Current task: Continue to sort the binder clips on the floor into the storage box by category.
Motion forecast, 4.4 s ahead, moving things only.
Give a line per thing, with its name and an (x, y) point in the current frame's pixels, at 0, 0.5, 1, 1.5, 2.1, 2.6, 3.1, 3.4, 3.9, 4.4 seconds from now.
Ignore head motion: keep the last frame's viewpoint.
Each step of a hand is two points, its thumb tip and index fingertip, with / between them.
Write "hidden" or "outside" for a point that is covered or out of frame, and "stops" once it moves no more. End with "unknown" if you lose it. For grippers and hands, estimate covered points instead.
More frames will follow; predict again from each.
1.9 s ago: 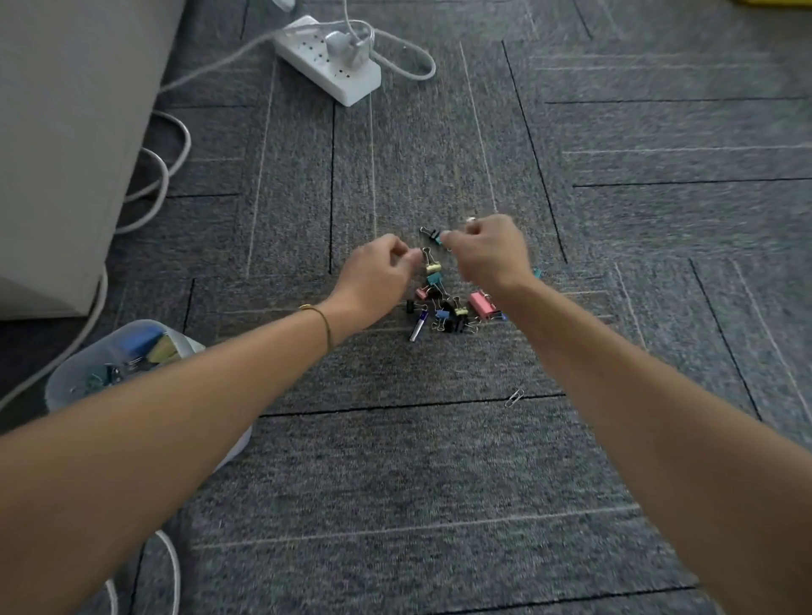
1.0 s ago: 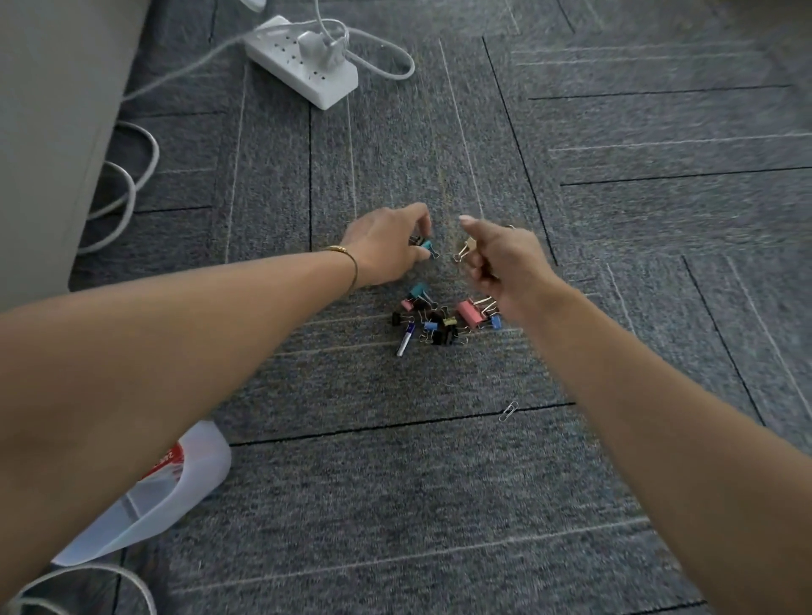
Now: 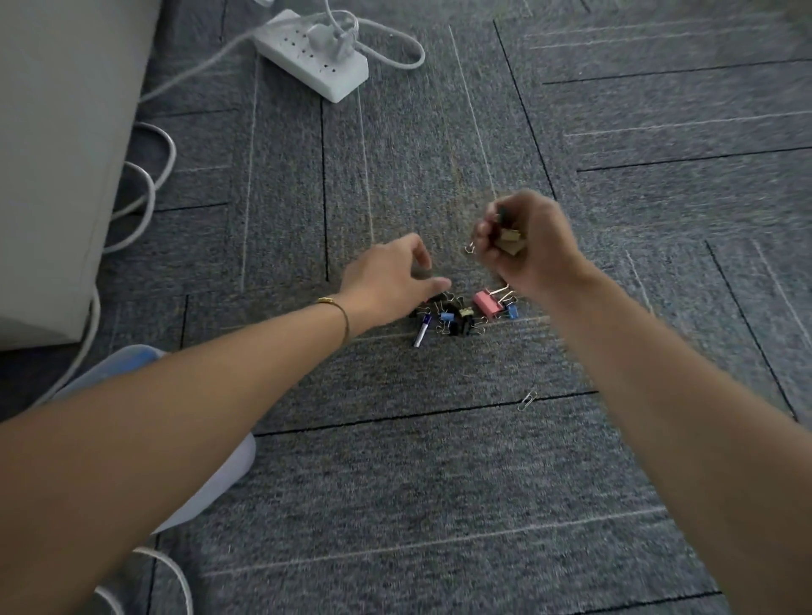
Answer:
teal binder clip: hidden hidden hidden hidden (523, 237) (518, 201) hidden hidden hidden (500, 229)
handful of mixed binder clips: (391, 252) (405, 256) (419, 261) (395, 271) hidden hidden hidden hidden hidden (477, 246)
handful of yellow binder clips: (509, 240) (491, 246) (476, 251) (462, 256) (585, 274) (584, 258) (584, 244) (583, 235) hidden hidden
left hand: (452, 277)/(427, 270) (445, 255)/(443, 277) (424, 242)/(449, 232) (398, 240)/(414, 241) (513, 232)/(488, 231) (505, 182)/(503, 215) (463, 222)/(460, 237) (492, 249)/(490, 234) (491, 233)/(479, 241) (499, 187)/(497, 220)
right hand: (494, 208)/(498, 213) (492, 215)/(507, 222) (444, 253)/(474, 246) (463, 252)/(462, 243) (573, 214)/(585, 240) (545, 236)/(547, 236) (487, 251)/(508, 239) (567, 201)/(557, 211) (538, 226)/(543, 232) (519, 241)/(534, 233)

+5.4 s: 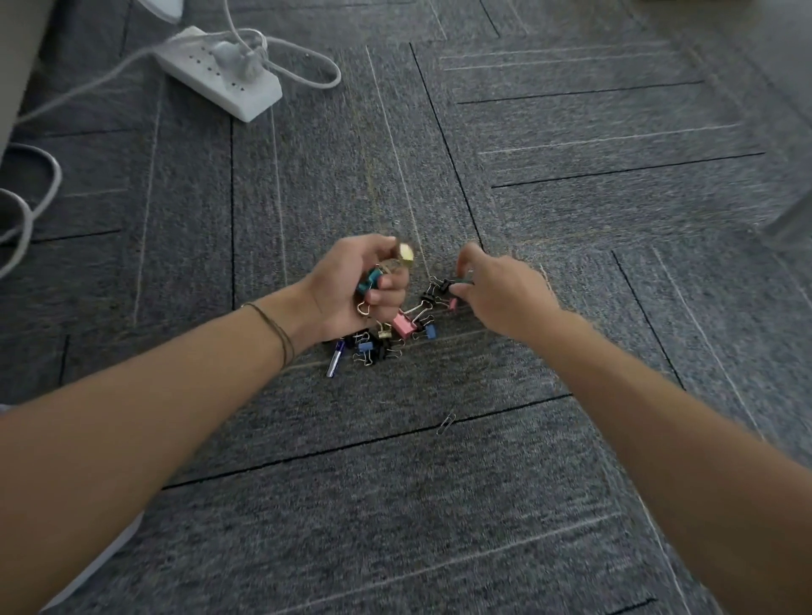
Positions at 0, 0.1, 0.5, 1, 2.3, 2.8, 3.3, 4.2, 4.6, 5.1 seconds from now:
large pink binder clip: (402, 325) (402, 325) (402, 325) (402, 325) (282, 321) (194, 348) outside outside outside outside
large yellow binder clip: (405, 252) (398, 246) (372, 259) hidden hidden hidden hidden hidden hidden hidden
teal binder clip: (374, 275) (377, 271) (366, 279) hidden (288, 359) (225, 395) hidden hidden hidden hidden
handful of mixed binder clips: (367, 289) (369, 286) (367, 292) hidden (292, 357) (231, 391) outside hidden hidden hidden
handful of yellow binder clips: hidden hidden (530, 282) hidden hidden (419, 308) (143, 422) (77, 462) (54, 469) outside
left hand: (399, 252)/(405, 264) (391, 248)/(403, 256) (390, 246)/(385, 260) (429, 303)/(405, 299) (299, 303)/(300, 316) (213, 318)/(223, 321) outside outside outside outside
right hand: (453, 281)/(463, 273) (450, 280)/(465, 274) (513, 252)/(515, 257) (460, 273)/(459, 278) (430, 292)/(462, 306) (387, 280)/(372, 297) (64, 380)/(6, 450) outside outside outside

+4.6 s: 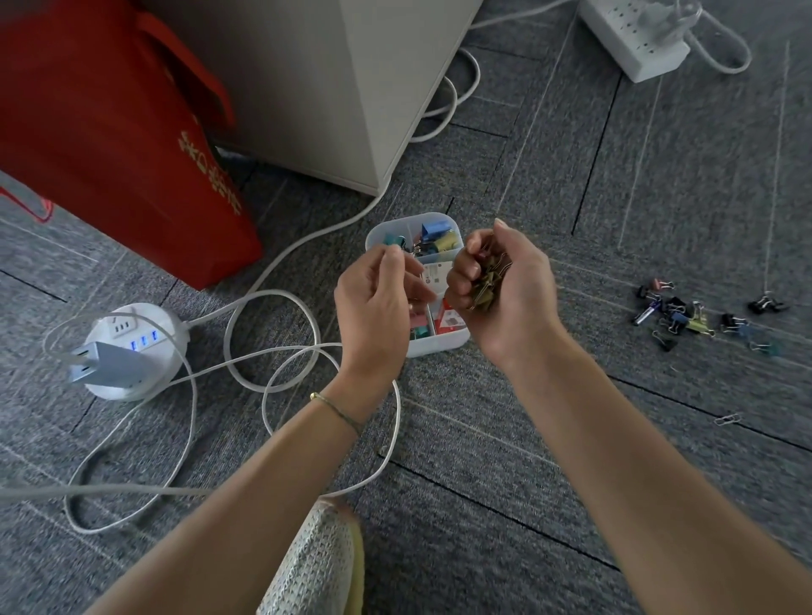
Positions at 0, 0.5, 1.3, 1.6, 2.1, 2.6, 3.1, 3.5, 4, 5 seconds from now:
blue and silver clip: (644, 313) (644, 313) (644, 313) (637, 309) (625, 303) (612, 296) hidden hidden hidden hidden
handful of yellow binder clips: (487, 276) (424, 294) (417, 318) (414, 327) stops
handful of small black binder clips: hidden hidden hidden hidden hidden (621, 291) (630, 279) (638, 270) hidden hidden
left hand: (388, 255)/(420, 281) (350, 260)/(379, 261) (410, 234)/(435, 235) (574, 245)/(595, 240) (666, 319)/(665, 300) (634, 260)/(646, 273) (680, 287)/(661, 280) (654, 255)/(676, 260) (659, 297)/(638, 285) (673, 283)/(649, 305)
right hand: (489, 229)/(471, 250) (426, 248)/(401, 276) (471, 228)/(442, 245) (613, 241)/(600, 250) (741, 331)/(722, 319) (705, 321)/(709, 318) (757, 313)/(757, 312) (675, 301)/(684, 296) (679, 304)/(686, 308) (734, 308)/(712, 321)

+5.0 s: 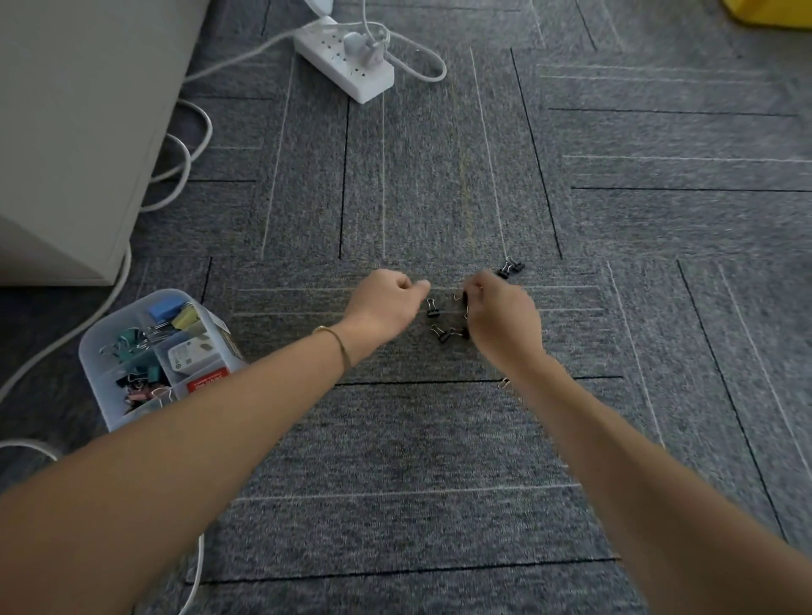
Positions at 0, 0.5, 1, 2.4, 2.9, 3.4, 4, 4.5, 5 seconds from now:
handful of dark and blue binder clips: hidden hidden hidden (542, 320) hidden hidden (540, 314) (550, 308) (560, 303)
left hand: (425, 279)/(409, 307) (425, 290)/(419, 301) (413, 292)/(404, 313) (481, 308)/(471, 295) (455, 280)/(463, 297) (444, 259)/(435, 281) (472, 272)/(461, 285) (461, 279)/(482, 270) (498, 284)/(476, 278)
right hand: (478, 284)/(469, 299) (511, 289)/(500, 292) (471, 305)/(491, 327) (536, 288)/(538, 314) (493, 284)/(507, 316) (467, 298)/(481, 294) (537, 269)/(534, 299) (496, 298)/(503, 289) (555, 282)/(546, 286)

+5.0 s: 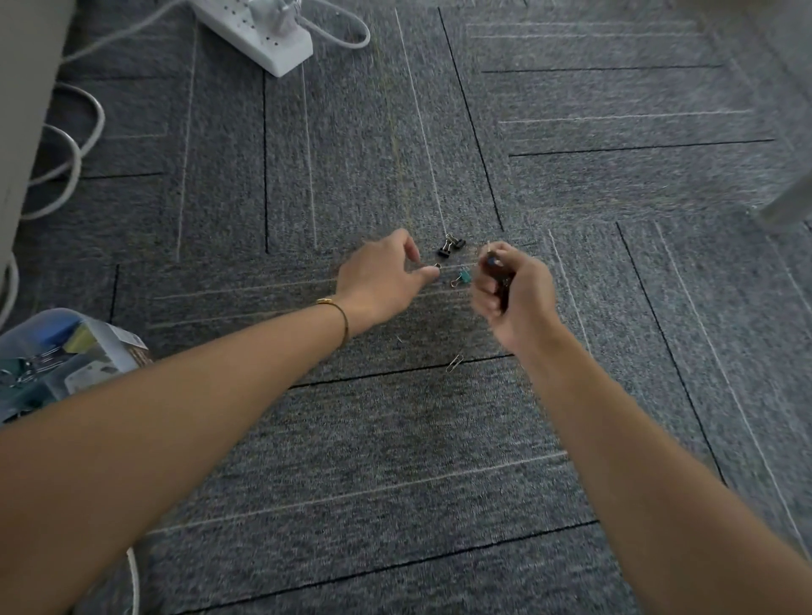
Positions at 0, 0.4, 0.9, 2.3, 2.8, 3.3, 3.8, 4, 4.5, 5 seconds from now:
handful of small black binder clips: hidden hidden hidden (401, 283) (380, 299) hidden hidden hidden (28, 483) (28, 483)
handful of dark and blue binder clips: (499, 279) (496, 275) hidden hidden (460, 281) (255, 301) (130, 348) (125, 355) (115, 362) (35, 370)
black binder clip: (457, 245) (457, 245) (457, 245) (462, 240) (449, 228) (214, 234) (75, 293) (70, 300) (66, 305) outside
left hand: (437, 264)/(414, 261) (427, 253)/(425, 269) (416, 240)/(406, 260) (411, 252)/(413, 264) (379, 255)/(378, 275) (97, 281)/(87, 340) outside outside outside outside
right hand: (493, 257)/(483, 263) (491, 253)/(476, 257) (457, 257)/(478, 291) (462, 239)/(473, 235) (454, 233)/(447, 234) (224, 251)/(208, 256) (97, 310)/(64, 319) (92, 313)/(58, 324) (85, 318)/(56, 328) (22, 338)/outside

